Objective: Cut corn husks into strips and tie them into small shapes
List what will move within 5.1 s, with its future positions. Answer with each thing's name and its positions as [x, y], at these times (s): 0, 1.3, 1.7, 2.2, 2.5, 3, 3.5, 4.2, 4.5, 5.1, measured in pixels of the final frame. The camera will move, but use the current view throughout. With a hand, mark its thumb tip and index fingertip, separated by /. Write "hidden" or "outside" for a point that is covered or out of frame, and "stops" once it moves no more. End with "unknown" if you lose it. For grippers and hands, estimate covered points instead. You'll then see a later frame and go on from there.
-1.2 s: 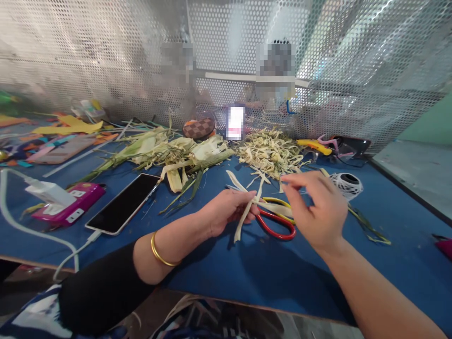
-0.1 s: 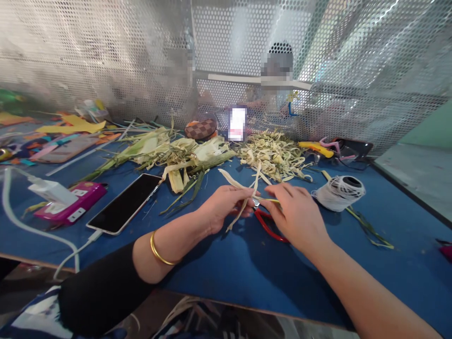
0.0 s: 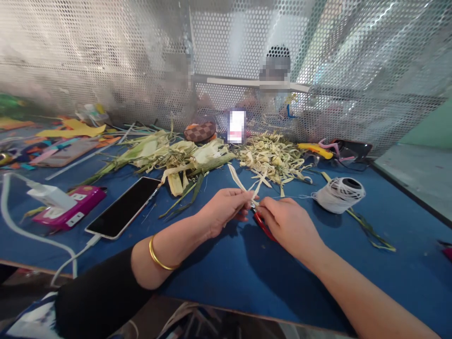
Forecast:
crossed pale corn husk strips: [251, 198] [258, 218] [261, 225] [260, 218] [258, 218] [256, 204] [257, 208] [263, 234] [264, 236] [252, 197]
left hand: [257, 193]/[256, 204] [267, 218]/[256, 233] [267, 224]/[268, 239] [272, 209]/[271, 232] [272, 215]/[266, 228] [265, 200]/[261, 211] [268, 207]/[262, 214] [275, 234]/[268, 245] [275, 244]/[268, 250] [264, 201]/[262, 203]
right hand: [260, 207]/[263, 217] [261, 200]/[261, 205] [263, 199]/[266, 212] [268, 195]/[264, 207] [268, 212]/[275, 224] [279, 193]/[278, 199] [262, 215]/[274, 230] [258, 208]/[265, 219] [260, 203]/[269, 218] [254, 226]/[240, 220]

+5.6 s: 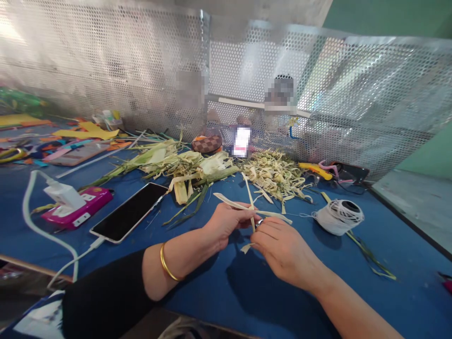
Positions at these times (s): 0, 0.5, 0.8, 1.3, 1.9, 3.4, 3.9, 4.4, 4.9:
crossed pale corn husk strips: [252, 211] [255, 203] [265, 200] [255, 210] [258, 218] [262, 223] [262, 223] [264, 229] [263, 224]
left hand: [262, 213]/[258, 212] [259, 214]/[263, 204] [255, 207]/[258, 199] [259, 207]/[261, 210] [263, 215]/[264, 219] [269, 219]/[271, 228] [266, 218]/[267, 223] [280, 227]/[272, 230] [272, 223]/[269, 228]
right hand: [258, 240]/[255, 253] [262, 218]/[263, 226] [271, 213]/[272, 225] [266, 221]/[265, 226] [272, 208]/[270, 213] [287, 200]/[278, 202] [263, 224]/[266, 235] [263, 229]/[269, 236] [263, 222]/[266, 235]

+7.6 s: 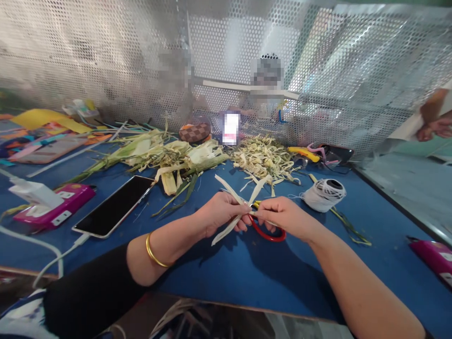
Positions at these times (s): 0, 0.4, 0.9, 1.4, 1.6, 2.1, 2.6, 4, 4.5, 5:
crossed pale corn husk strips: [248, 209] [248, 206] [254, 219] [240, 198] [237, 197] [235, 194] [239, 198] [246, 198] [244, 199] [254, 204]
left hand: [253, 208]/[252, 219] [252, 201]/[255, 212] [266, 221]/[258, 234] [244, 198]/[249, 202] [244, 193]/[247, 197] [237, 188]/[244, 190] [245, 192]/[249, 196] [250, 198]/[251, 197] [250, 197]/[246, 199] [256, 209]/[259, 214]
right hand: [253, 214]/[262, 225] [262, 197]/[263, 206] [252, 200]/[257, 210] [248, 212]/[248, 219] [247, 211]/[242, 215] [244, 209]/[242, 215] [234, 222]/[230, 221] [255, 197]/[255, 202] [257, 206]/[248, 208] [259, 196]/[263, 207]

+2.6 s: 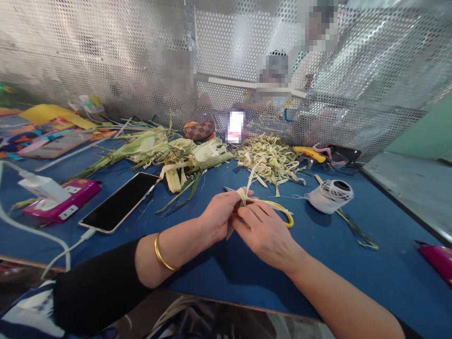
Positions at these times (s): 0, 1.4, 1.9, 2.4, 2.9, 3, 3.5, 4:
crossed pale corn husk strips: [244, 197] [251, 197] [249, 198] [259, 203] [256, 202] [255, 200] [250, 197] [254, 202]
left hand: [250, 191]/[253, 195] [255, 197]/[256, 197] [255, 197]/[251, 199] [261, 209]/[264, 214] [259, 208]/[262, 212] [258, 205]/[261, 209] [251, 196]/[248, 197] [258, 202]/[249, 199]
right hand: [238, 221]/[234, 220] [260, 197]/[260, 201] [262, 206]/[253, 208] [264, 196]/[268, 207] [258, 195]/[261, 205] [258, 194]/[261, 199] [258, 208]/[247, 208] [262, 194]/[263, 209]

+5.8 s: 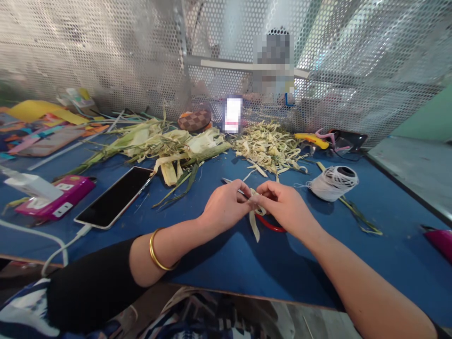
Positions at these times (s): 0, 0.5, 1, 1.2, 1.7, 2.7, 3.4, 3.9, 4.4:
crossed pale corn husk strips: [253, 201] [263, 218] [262, 218] [262, 217] [255, 203] [242, 192] [245, 187] [248, 191] [258, 213]
left hand: [259, 204]/[249, 200] [263, 222]/[264, 231] [270, 224]/[265, 229] [267, 220]/[265, 228] [261, 208]/[258, 215] [251, 190]/[249, 195] [254, 185]/[252, 191] [251, 195]/[252, 193] [269, 218]/[264, 224]
right hand: [251, 196]/[256, 200] [261, 184]/[266, 196] [262, 183]/[266, 195] [265, 180]/[266, 192] [255, 192]/[264, 203] [237, 225]/[234, 222] [253, 194]/[258, 193] [257, 198]/[266, 213] [254, 194]/[260, 203]

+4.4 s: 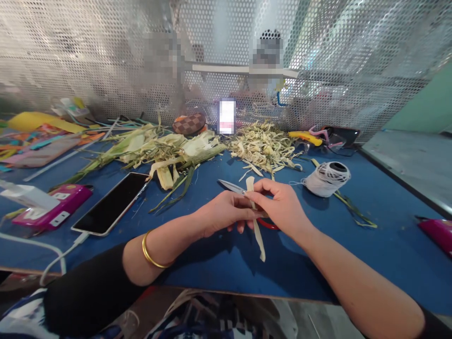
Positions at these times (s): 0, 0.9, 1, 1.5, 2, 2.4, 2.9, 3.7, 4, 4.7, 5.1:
crossed pale corn husk strips: [253, 212] [254, 218] [254, 220] [251, 206] [250, 208] [244, 194] [245, 195] [243, 192] [243, 192] [249, 203] [247, 201]
left hand: [263, 217]/[259, 222] [257, 220]/[254, 229] [256, 223]/[256, 231] [261, 206]/[253, 216] [258, 208]/[255, 218] [253, 199]/[251, 204] [258, 197]/[253, 201] [248, 192]/[246, 194] [248, 191]/[247, 194] [255, 207]/[253, 214] [256, 200]/[255, 211]
right hand: [248, 193]/[254, 202] [253, 190]/[265, 201] [253, 190]/[265, 201] [255, 189]/[258, 202] [254, 194]/[261, 205] [241, 213]/[234, 211] [239, 218]/[238, 222] [250, 198]/[266, 213] [251, 198]/[266, 216] [254, 184]/[261, 196] [258, 188]/[253, 189]

